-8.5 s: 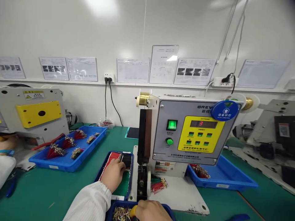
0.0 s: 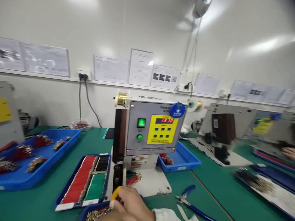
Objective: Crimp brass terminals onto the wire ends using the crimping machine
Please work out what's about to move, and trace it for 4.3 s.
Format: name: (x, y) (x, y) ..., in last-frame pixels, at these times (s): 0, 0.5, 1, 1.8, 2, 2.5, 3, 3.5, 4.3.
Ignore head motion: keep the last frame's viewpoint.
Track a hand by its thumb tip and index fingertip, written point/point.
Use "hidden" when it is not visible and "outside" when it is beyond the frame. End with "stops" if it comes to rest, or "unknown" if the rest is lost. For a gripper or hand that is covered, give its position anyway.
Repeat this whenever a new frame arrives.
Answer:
short colored wires: hidden hidden (114, 195) (101, 173) (103, 171) (104, 172) (103, 170) (104, 168) (104, 163)
right hand: (114, 203)/(115, 205) (121, 195)/(119, 201) (123, 193)/(122, 199) outside outside outside/(110, 217) outside/(108, 217) outside/(108, 218) (109, 220)/(109, 218)

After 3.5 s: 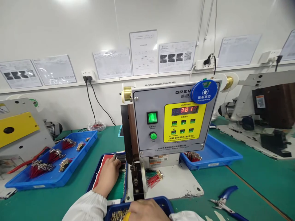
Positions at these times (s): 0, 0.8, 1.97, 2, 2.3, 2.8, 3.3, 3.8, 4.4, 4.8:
short colored wires: (121, 167) (120, 162) (126, 163) (126, 163) (127, 163) (129, 166) stops
small brass terminal: hidden hidden hidden hidden (139, 177) (135, 166) stops
right hand: outside/(132, 220) outside/(133, 219) (132, 203)/(134, 191) (134, 200)/(135, 189) (140, 178)/(140, 176) (136, 164)/(139, 169) (137, 162)/(140, 168) stops

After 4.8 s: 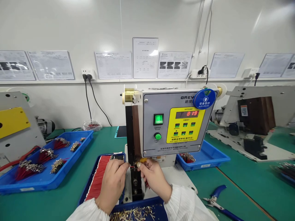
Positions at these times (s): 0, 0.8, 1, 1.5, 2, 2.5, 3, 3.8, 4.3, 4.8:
short colored wires: (131, 166) (129, 165) (129, 165) (144, 167) (153, 177) (152, 178) hidden hidden hidden hidden
short colored wires: hidden hidden hidden hidden hidden hidden (120, 172) (119, 165) (120, 165) (122, 162)
left hand: (123, 167)/(129, 165) (125, 166)/(128, 168) (125, 166)/(128, 168) (125, 166)/(126, 165) (125, 165)/(125, 163) (116, 167)/(118, 170) (113, 174)/(117, 178) (116, 165)/(118, 170) (115, 165)/(117, 170) (119, 164)/(122, 170)
right hand: (137, 162)/(139, 167) (138, 162)/(139, 167) (138, 162)/(139, 167) (146, 161)/(147, 164) (159, 171)/(156, 170) (155, 169)/(155, 172) outside outside outside outside

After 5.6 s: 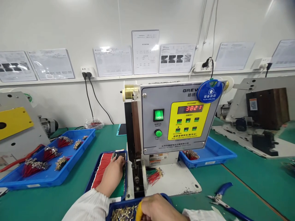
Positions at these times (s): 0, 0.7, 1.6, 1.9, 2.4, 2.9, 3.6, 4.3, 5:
short colored wires: (124, 160) (123, 162) (129, 161) stops
left hand: (121, 162)/(123, 165) (120, 163)/(122, 167) (121, 164)/(128, 162) stops
right hand: outside (140, 202)/(137, 201) (138, 161)/(141, 166) (137, 159)/(141, 164) (138, 159)/(141, 164) (137, 159)/(141, 164) (137, 159)/(141, 164) (139, 160)/(140, 164) (139, 161)/(140, 166)

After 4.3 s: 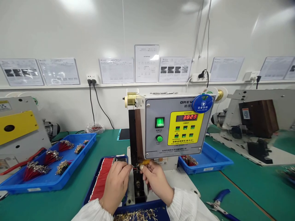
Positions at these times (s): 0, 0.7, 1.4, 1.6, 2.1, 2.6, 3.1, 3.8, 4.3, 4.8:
short colored wires: (133, 167) (133, 167) (144, 171) (156, 179) (156, 180) hidden hidden hidden hidden hidden
small brass terminal: (138, 167) (138, 166) (157, 172) (162, 173) (161, 174) hidden hidden hidden hidden hidden
short colored wires: hidden hidden hidden hidden hidden (105, 168) (106, 167) (122, 174) stops
left hand: (127, 169)/(132, 167) (128, 169)/(132, 167) (127, 169)/(131, 167) (127, 167)/(130, 167) (128, 168)/(131, 168) (102, 168)/(105, 169) (101, 167)/(105, 171) (116, 177)/(119, 180) (117, 176)/(120, 181) (118, 174)/(120, 179)
right hand: (141, 164)/(142, 168) (141, 165)/(142, 171) (145, 163)/(146, 168) (161, 165)/(159, 167) (162, 170)/(158, 170) (146, 208)/(154, 215) outside outside outside outside

